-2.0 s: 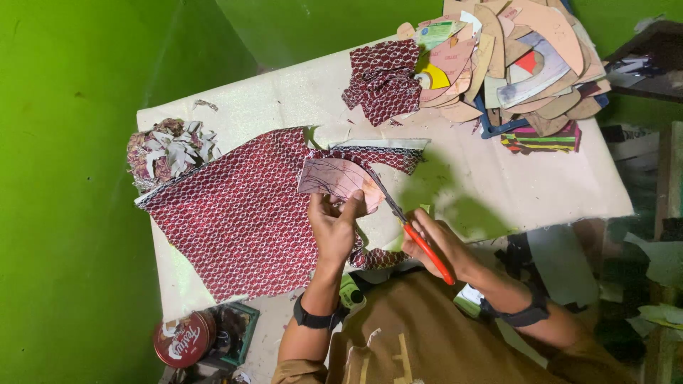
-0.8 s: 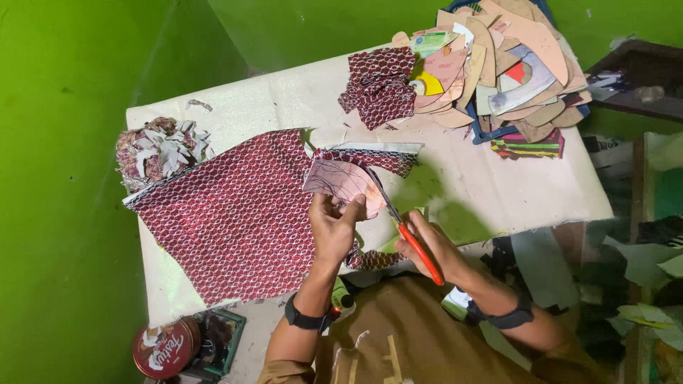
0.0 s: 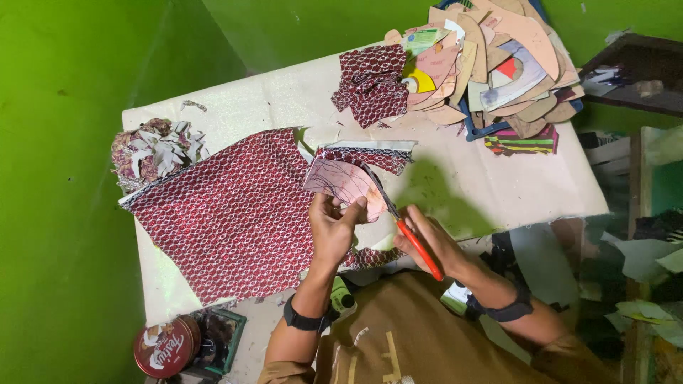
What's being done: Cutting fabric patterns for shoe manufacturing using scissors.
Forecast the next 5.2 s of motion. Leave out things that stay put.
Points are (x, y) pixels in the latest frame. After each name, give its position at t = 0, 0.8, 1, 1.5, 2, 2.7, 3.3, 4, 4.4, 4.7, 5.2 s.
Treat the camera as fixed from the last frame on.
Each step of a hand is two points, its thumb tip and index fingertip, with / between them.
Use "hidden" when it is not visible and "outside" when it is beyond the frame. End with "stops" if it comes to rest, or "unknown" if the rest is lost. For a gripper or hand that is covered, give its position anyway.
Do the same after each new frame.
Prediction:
scissors with orange and yellow handles: (400, 222) (401, 224) (401, 226) (399, 227) (404, 226) (405, 227) (404, 226) (420, 226) (415, 197) (418, 196) (412, 194)
pink curved pattern template: (346, 182) (346, 187) (346, 188) (345, 192) (350, 197) (351, 198) (354, 200) (343, 192) (366, 196) stops
left hand: (363, 198)/(348, 194) (362, 206)/(354, 206) (362, 207)/(355, 211) (360, 210)/(355, 216) (365, 216)/(360, 215) (365, 220)/(363, 216) (366, 223)/(365, 218) (358, 213)/(353, 212) (381, 212)/(379, 212) (384, 213)/(382, 217) (373, 198)/(375, 208)
right hand: (393, 238)/(403, 225) (405, 224)/(403, 233) (402, 226)/(402, 231) (391, 242)/(402, 229) (414, 214)/(407, 246) (406, 231)/(411, 235) (403, 235)/(411, 231) (428, 224)/(420, 232) (398, 219)/(409, 196) (396, 212)/(411, 193) (394, 214)/(409, 197)

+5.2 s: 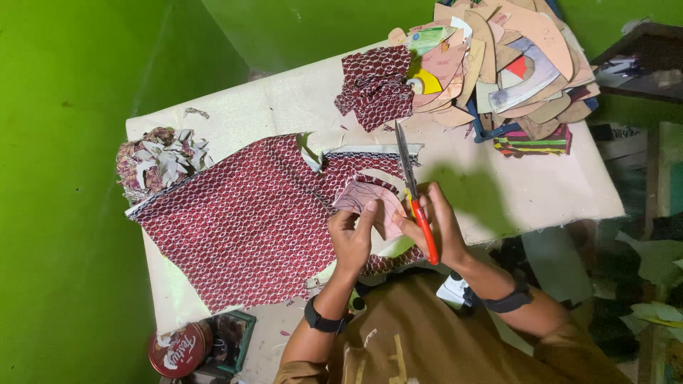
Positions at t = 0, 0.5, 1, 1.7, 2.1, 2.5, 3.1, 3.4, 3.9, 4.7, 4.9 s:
scissors with orange and yellow handles: (414, 199) (410, 214) (439, 241) (430, 242) (423, 232) (420, 231) (414, 229) (413, 231) (415, 233) stops
pink curved pattern template: (371, 203) (364, 204) (354, 201) (365, 204) (374, 206) (374, 207) (370, 209) (371, 208) (370, 209) (375, 213) (375, 213)
left hand: (374, 204)/(377, 214) (361, 199)/(360, 195) (350, 193)/(347, 187) (364, 198)/(358, 189) (375, 199)/(368, 189) (373, 200)/(367, 190) (368, 200)/(362, 193) (368, 199)/(362, 191) (367, 200)/(360, 190) (375, 204)/(373, 196) (378, 205)/(377, 196)
right hand: (396, 220)/(411, 203) (395, 232)/(410, 213) (440, 266)/(439, 246) (429, 266)/(433, 253) (421, 251)/(426, 240) (422, 237)/(415, 234) (418, 248)/(408, 236) (408, 249)/(418, 235) (411, 250)/(422, 232) (412, 255)/(425, 234) (415, 254)/(429, 222)

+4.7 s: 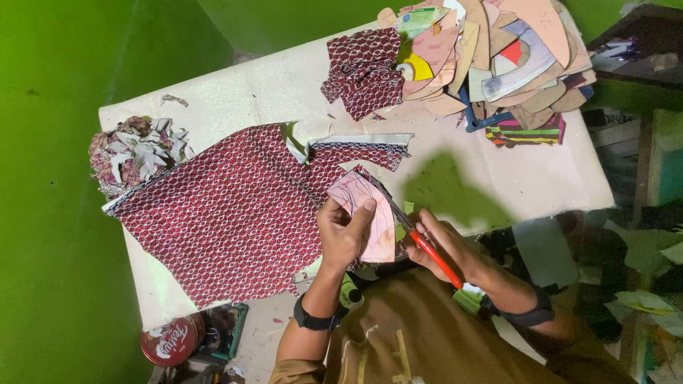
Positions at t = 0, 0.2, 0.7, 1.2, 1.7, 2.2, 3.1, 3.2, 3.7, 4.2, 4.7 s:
scissors with orange and yellow handles: (411, 229) (412, 231) (410, 231) (412, 231) (422, 240) (475, 205) (431, 196) (428, 193) (446, 237) (429, 244) (418, 231)
pink curved pattern template: (367, 211) (367, 211) (369, 214) (371, 218) (352, 207) (399, 216) (399, 232) (398, 231) (360, 216) (363, 216) (375, 220)
small curved red patterned fabric piece: hidden hidden hidden hidden hidden (404, 204) (408, 191) (406, 190) hidden hidden hidden
left hand: (368, 201)/(365, 193) (371, 203)/(369, 193) (374, 205)/(372, 196) (376, 208)/(375, 197) (355, 199)/(352, 194) (399, 223)/(393, 224) (403, 212)/(396, 193) (399, 210)/(394, 194) (350, 196)/(340, 181) (350, 196)/(338, 182) (367, 197)/(360, 187)
right hand: (406, 251)/(419, 229) (409, 251)/(422, 217) (405, 252)/(418, 229) (404, 253)/(417, 230) (418, 261)/(429, 245) (438, 217)/(455, 188) (411, 211)/(431, 185) (410, 209)/(431, 183) (458, 231)/(441, 241) (435, 265)/(436, 254) (417, 254)/(427, 230)

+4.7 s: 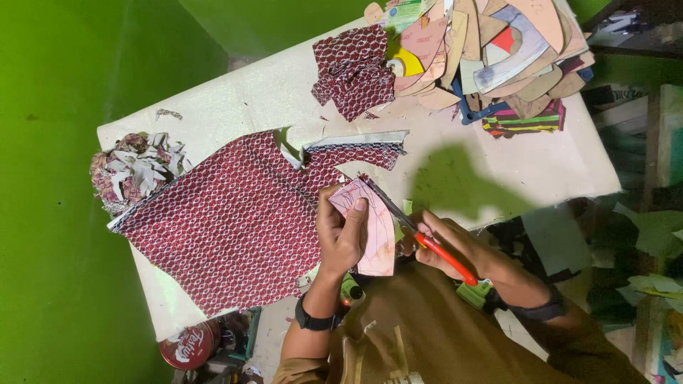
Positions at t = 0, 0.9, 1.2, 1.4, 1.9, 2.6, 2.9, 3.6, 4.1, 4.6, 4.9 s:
scissors with orange and yellow handles: (415, 231) (409, 230) (409, 231) (407, 231) (406, 229) (406, 226) (405, 227) (386, 228) (354, 194) (325, 211) (327, 214)
pink curved pattern template: (369, 224) (366, 225) (364, 227) (363, 227) (364, 228) (368, 233) (366, 234) (343, 240) (284, 237) (222, 230) (219, 222)
left hand: (359, 202)/(352, 191) (356, 202)/(347, 192) (354, 204)/(347, 193) (354, 204)/(346, 195) (355, 205)/(348, 196) (361, 208)/(355, 197) (360, 209)/(356, 198) (343, 215)/(341, 205) (278, 216)/(274, 199) (212, 213)/(205, 194) (202, 211)/(191, 196)
right hand: (416, 255)/(424, 230) (406, 252)/(418, 232) (403, 250)/(420, 235) (402, 252)/(418, 233) (399, 250)/(414, 229) (398, 248)/(416, 227) (395, 252)/(412, 229) (376, 247)/(393, 227) (346, 209)/(359, 194) (322, 221)/(326, 200) (323, 226)/(319, 206)

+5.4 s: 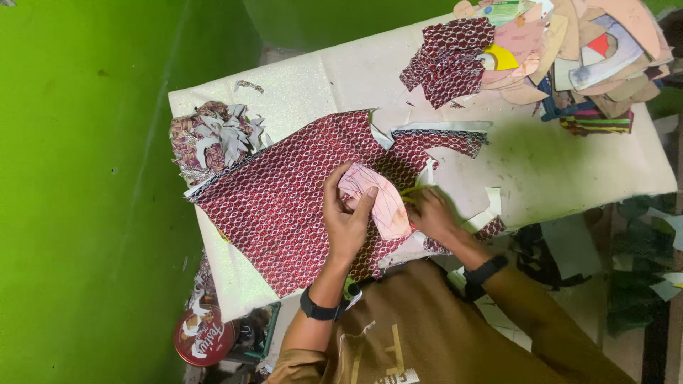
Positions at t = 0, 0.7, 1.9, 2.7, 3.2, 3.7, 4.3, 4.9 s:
scissors with orange and yellow handles: (412, 198) (436, 199) stops
pink curved pattern template: (377, 198) (405, 201) (459, 185) (454, 183) (437, 190) (425, 185) (382, 208) (406, 255)
small curved red patterned fabric piece: hidden hidden (471, 168) (465, 13) (445, 27) (450, 32) (450, 32) hidden
left hand: (373, 192)/(351, 164) (402, 190)/(382, 162) (437, 169)/(432, 167) (429, 171)/(423, 172) (412, 181)/(408, 183) (399, 180)/(394, 184) (350, 204)/(348, 209) (383, 270)/(368, 265)
right hand: (409, 210)/(408, 193) (429, 211)/(418, 198) (502, 177)/(498, 165) (498, 7)/outside (484, 15)/outside (460, 158)/(446, 149) (405, 212)/(399, 209) (434, 249)/(430, 247)

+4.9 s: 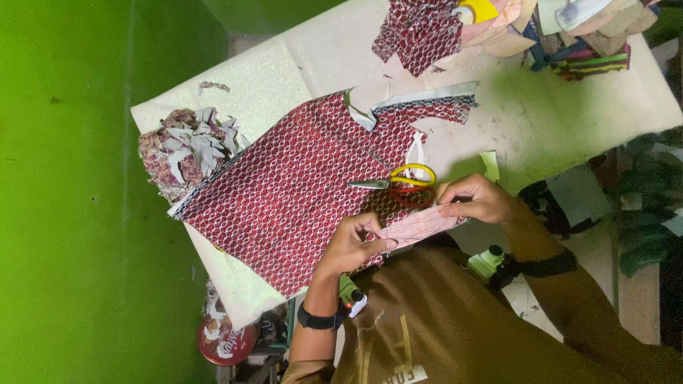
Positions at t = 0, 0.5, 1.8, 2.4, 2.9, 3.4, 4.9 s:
scissors with orange and yellow handles: (397, 185) (397, 185) (397, 185) (397, 185) (397, 185) (395, 196) (447, 155)
pink curved pattern template: (416, 226) (367, 200) (327, 196) (386, 198) (424, 174) (415, 168) (402, 148)
left hand: (395, 245)/(379, 242) (345, 219)/(335, 223) (311, 217)/(301, 222) (361, 197)/(360, 199) (402, 165)/(403, 157) (391, 158)/(390, 154) (371, 155)/(368, 150)
right hand: (445, 216)/(440, 214) (422, 191)/(423, 181) (399, 151)/(401, 146) (408, 159)/(408, 151) (412, 154)/(411, 150) (413, 194)/(400, 161) (466, 166)/(471, 150)

